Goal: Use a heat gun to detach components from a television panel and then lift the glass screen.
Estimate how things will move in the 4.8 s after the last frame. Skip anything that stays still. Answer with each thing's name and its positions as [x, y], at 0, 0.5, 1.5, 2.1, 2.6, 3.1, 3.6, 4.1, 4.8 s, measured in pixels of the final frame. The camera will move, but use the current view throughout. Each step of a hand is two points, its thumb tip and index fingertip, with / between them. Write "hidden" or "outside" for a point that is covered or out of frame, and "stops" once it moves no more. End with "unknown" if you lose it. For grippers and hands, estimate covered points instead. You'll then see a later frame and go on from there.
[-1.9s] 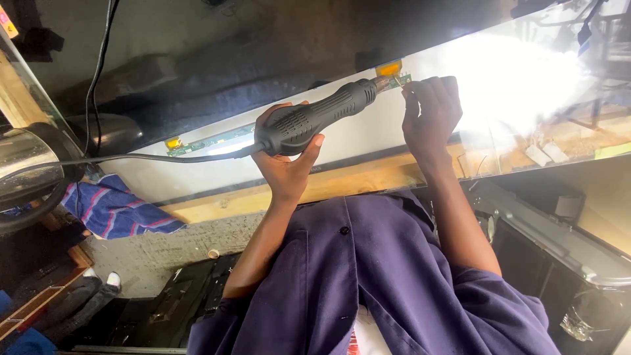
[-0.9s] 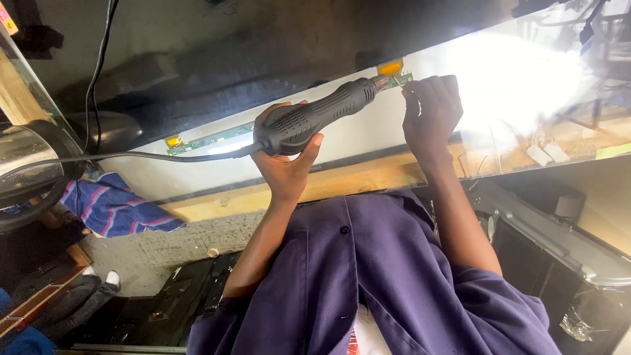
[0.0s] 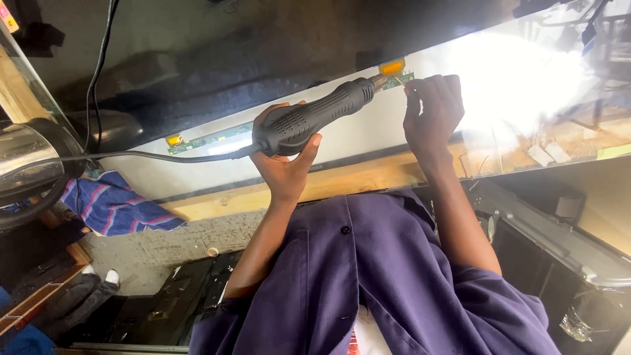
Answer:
right hand: [408, 86]/[408, 92] [408, 86]/[407, 93] [411, 85]/[408, 91] [414, 87]/[410, 89] [415, 89]/[411, 91] [422, 84]/[418, 88] [407, 84]/[404, 91] [402, 82]/[402, 91] [400, 83]/[402, 92]

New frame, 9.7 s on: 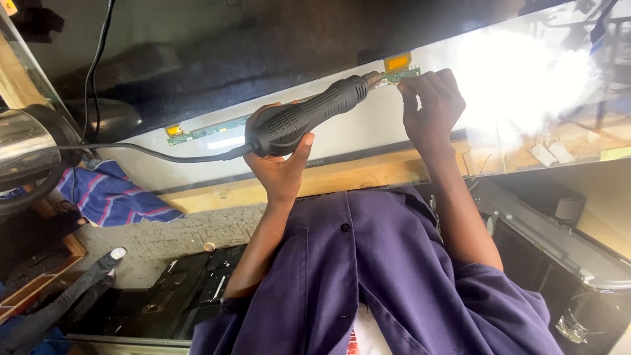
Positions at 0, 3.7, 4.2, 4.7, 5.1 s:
black heat gun: [305, 113] outside stops
left hand: [313, 133]/[276, 105] outside outside/[27, 67] outside/[15, 44] [1, 58]/[16, 57]

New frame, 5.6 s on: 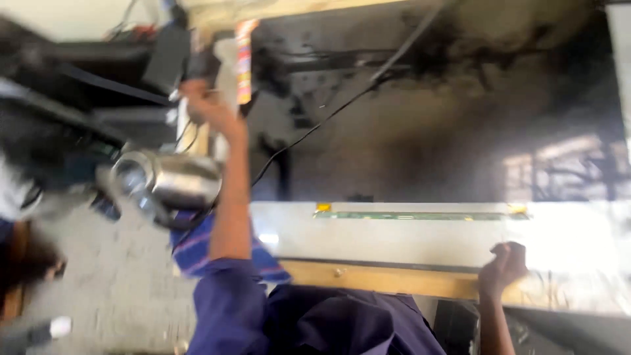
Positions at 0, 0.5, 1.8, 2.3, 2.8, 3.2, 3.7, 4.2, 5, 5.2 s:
thin metal needle: hidden hidden hidden hidden hidden hidden [467, 242] [475, 247] [470, 252] [491, 234]
long green circuit board strip: [422, 216] [422, 216] [422, 216] [422, 216] [422, 216] [422, 216] [403, 213] [410, 215] [421, 233] [423, 240]
long thin black cable: [345, 106] [362, 100] outside [276, 4] [287, 35] hidden hidden hidden hidden hidden
left hand: [188, 91]/[204, 88] [287, 151]/[289, 150] [53, 27]/[57, 32] [128, 22]/[138, 32] [149, 40]/[155, 41] [263, 141]/[267, 136] [353, 212]/[357, 203] [359, 211]/[362, 207] [374, 225]/[379, 224] [376, 228]/[377, 225]
right hand: [505, 248]/[495, 252] [507, 261]/[493, 265] unknown

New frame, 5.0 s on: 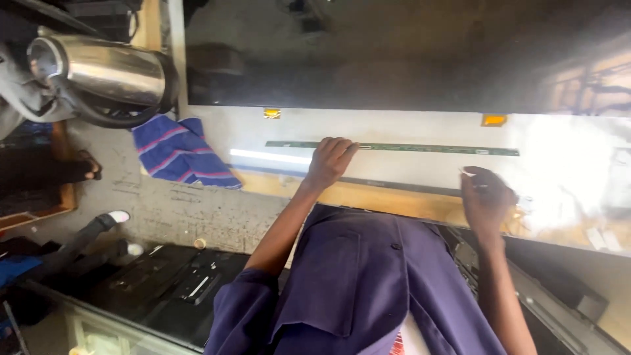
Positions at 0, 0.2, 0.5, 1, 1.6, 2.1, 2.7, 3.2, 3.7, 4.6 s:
thin metal needle: [459, 171] [480, 146] [480, 146] [480, 146] [480, 146] [480, 146] [480, 146] [480, 146] [480, 146] hidden
long green circuit board strip: [391, 148] [394, 156] [384, 147] [379, 169] [348, 211] [334, 214] [347, 209] [352, 208] [356, 208] [360, 298]
left hand: [353, 146]/[357, 145] [355, 150]/[357, 147] [361, 154]/[362, 146] [332, 169]/[334, 175] [230, 245]/[223, 225] [216, 244]/[208, 226] [223, 240]/[216, 225] [236, 236]/[221, 222] [231, 236]/[222, 223] [422, 308]/[423, 305]
right hand: [467, 174]/[465, 172] [419, 165]/[410, 159] [395, 163]/[388, 161] [419, 166]/[392, 160] [387, 225]/[354, 210] [382, 228]/[351, 208] [384, 226]/[352, 207] [384, 224]/[352, 207] [388, 224]/[354, 207] [522, 228]/[506, 227]

